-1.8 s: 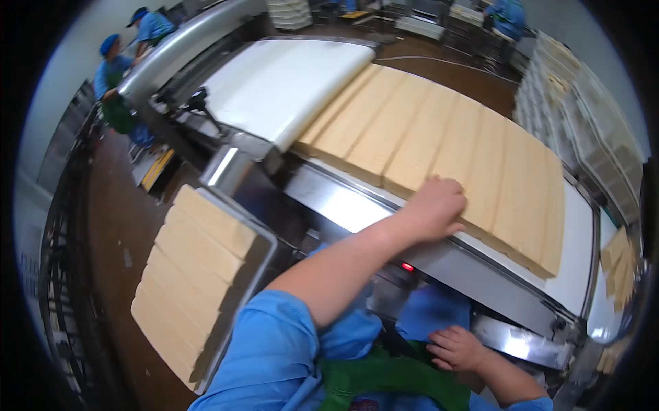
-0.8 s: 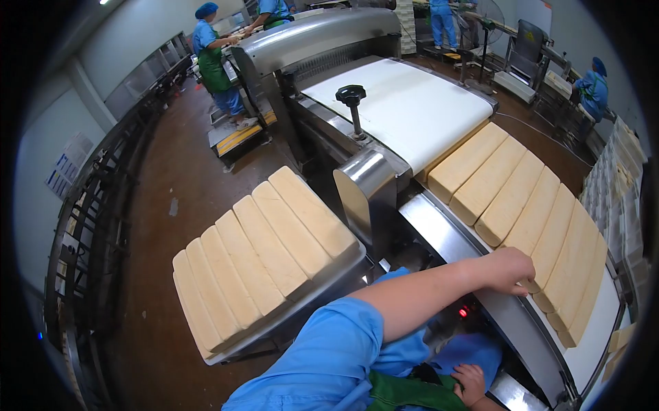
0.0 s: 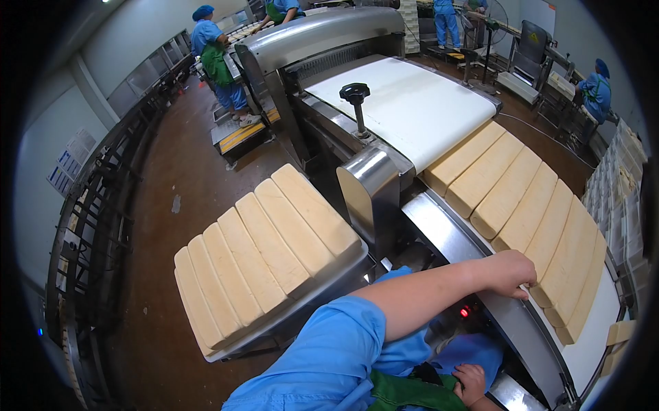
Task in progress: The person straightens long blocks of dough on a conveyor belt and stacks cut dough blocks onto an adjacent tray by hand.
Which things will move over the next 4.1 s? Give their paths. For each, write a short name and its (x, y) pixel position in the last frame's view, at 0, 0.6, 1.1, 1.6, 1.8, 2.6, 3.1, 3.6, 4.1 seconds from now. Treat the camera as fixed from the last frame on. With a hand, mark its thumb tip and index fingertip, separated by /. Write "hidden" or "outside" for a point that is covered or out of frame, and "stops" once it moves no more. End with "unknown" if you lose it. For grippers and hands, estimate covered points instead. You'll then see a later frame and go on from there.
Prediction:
right hand: (455, 384)/(456, 375) (455, 383)/(455, 374) (456, 384)/(455, 374) (456, 385)/(455, 375) (456, 384)/(456, 375) (456, 387)/(456, 377) (458, 387)/(457, 378) (457, 383)/(457, 371) (581, 301)/(589, 290)

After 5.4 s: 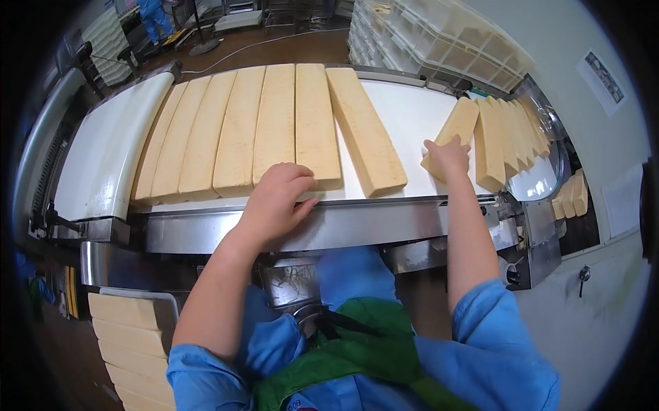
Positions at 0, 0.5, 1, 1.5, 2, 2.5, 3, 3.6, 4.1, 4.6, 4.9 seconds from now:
long pale dough block: (366, 128) (366, 128) (366, 128) (366, 128) (338, 115) (334, 112) (327, 111) (320, 111) (310, 112) (306, 107) (306, 107)
long pale dough block: (453, 134) (394, 124) (394, 124) (394, 124) (377, 120) (371, 114) stops
long pale dough block: (489, 144) (481, 134) (432, 128) (432, 128) (401, 125) (376, 111) stops
long pale dough block: (507, 139) (507, 139) (490, 126) (462, 125) (432, 114) (405, 112) stops
long pale dough block: hidden hidden (504, 128) (504, 128) (504, 128) (504, 128) (481, 133) (441, 118) (428, 113) stops
long pale dough block: hidden hidden hidden hidden (500, 120) (500, 120) (500, 120) (500, 120) (486, 131) (444, 121) (440, 122)
left hand: (311, 201)/(314, 183) (317, 199)/(321, 182) (318, 195)/(321, 180) (320, 191)/(325, 164) (338, 184)/(329, 148) (349, 182)/(342, 150) (340, 182)/(333, 150) (334, 183)/(326, 151) (327, 184)/(317, 150) (332, 184)/(328, 151) (333, 182)/(329, 152)
right hand: (433, 145)/(456, 138) (476, 166)/(490, 159) (479, 150)/(495, 153) (455, 155)/(464, 139) (424, 180)/(430, 136) (452, 138)/(458, 125) (489, 167)/(503, 160) (443, 158)/(446, 140) (503, 156)/(500, 159) (450, 159)/(460, 136) (478, 137)/(493, 136)

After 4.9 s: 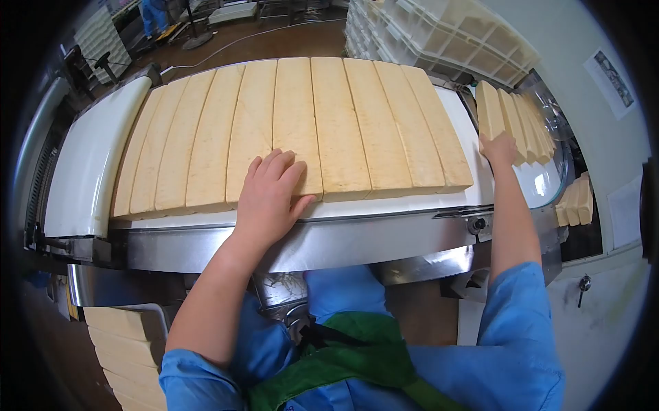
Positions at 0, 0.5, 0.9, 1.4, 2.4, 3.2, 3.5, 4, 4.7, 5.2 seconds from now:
long pale dough block: (491, 117) (492, 141) (457, 129) (378, 135) stops
long pale dough block: (513, 124) (513, 124) (513, 124) (513, 124) (444, 114) outside outside outside outside outside
left hand: (307, 198)/(301, 164) (304, 199)/(298, 164) (307, 199)/(303, 162) (318, 205)/(320, 169) (296, 201)/(276, 156) outside outside outside outside outside
right hand: (479, 138)/(495, 136) (502, 167)/(507, 161) (463, 171)/(471, 142) (468, 151)/(477, 132) (505, 169)/(486, 148) (193, 385)/(181, 380) (188, 387)/(178, 383) (188, 385)/(179, 383) (187, 385)/(179, 384) (195, 382)/(185, 382)

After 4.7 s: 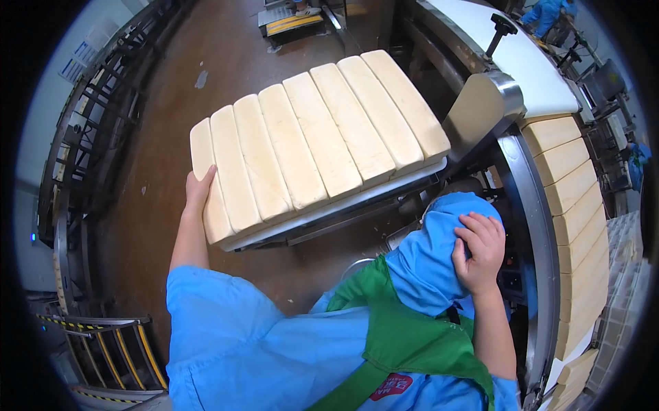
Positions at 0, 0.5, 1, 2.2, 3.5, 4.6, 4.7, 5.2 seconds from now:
long pale dough block: hidden hidden (604, 349) (584, 360) (615, 321) stops
long pale dough block: hidden hidden hidden (579, 376) (583, 359) (607, 329) stops
long pale dough block: hidden hidden hidden (597, 365) (597, 365) (581, 363) (582, 358) (586, 341)
left hand: (215, 166)/(209, 168) (291, 126)/(285, 115) (570, 271)/(574, 269) (574, 283)/(579, 282) (569, 276)/(582, 272) stops
right hand: (461, 241)/(461, 232) (469, 250)/(470, 241) (573, 296)/(580, 290) (562, 382)/(557, 384) (559, 374)/(563, 378) (562, 377)/(559, 383) (559, 370)/(561, 378) (559, 384)/(561, 394)

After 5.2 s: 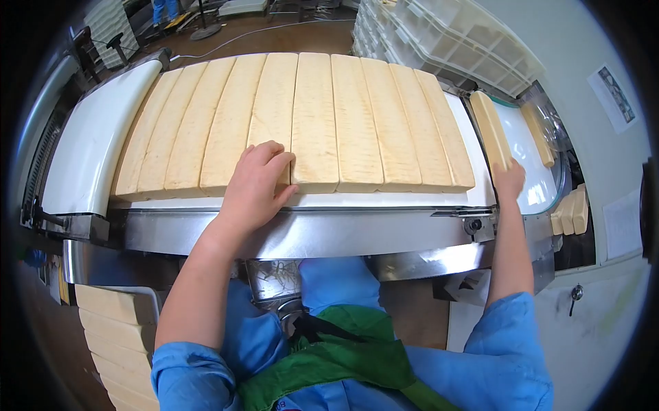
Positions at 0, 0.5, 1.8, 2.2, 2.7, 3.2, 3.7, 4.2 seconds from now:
long pale dough block: (492, 132) (497, 147) (148, 222) stops
left hand: (289, 188)/(291, 156) (286, 187)/(286, 154) (228, 212)/(229, 199) (232, 215)/(234, 209) (245, 215)/(250, 210) stops
right hand: (492, 165)/(509, 161) (502, 170)/(512, 168) (344, 328)/(324, 320) (339, 324)/(322, 320) stops

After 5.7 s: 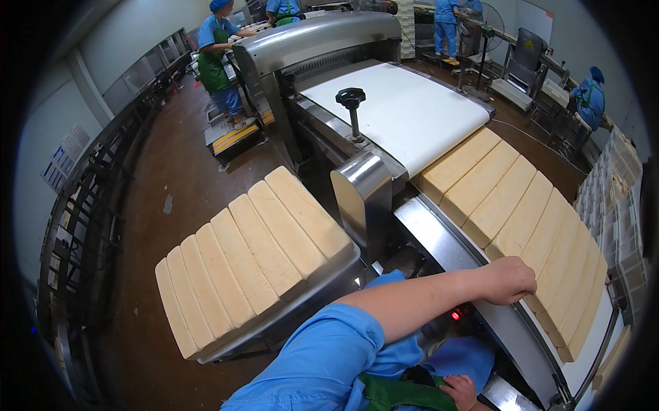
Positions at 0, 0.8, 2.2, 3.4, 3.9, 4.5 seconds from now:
long pale dough block: hidden hidden hidden hidden (608, 343) (588, 326)
left hand: (523, 295)/(525, 295) (521, 293)/(524, 292) (517, 299)/(517, 299) (529, 297)/(534, 296) (534, 296)/(539, 295) (534, 296)/(540, 297)
right hand: (446, 396)/(441, 385) (446, 396)/(441, 385) (440, 399)/(440, 384) (539, 358)/(543, 348) (588, 370)/(594, 369) unknown

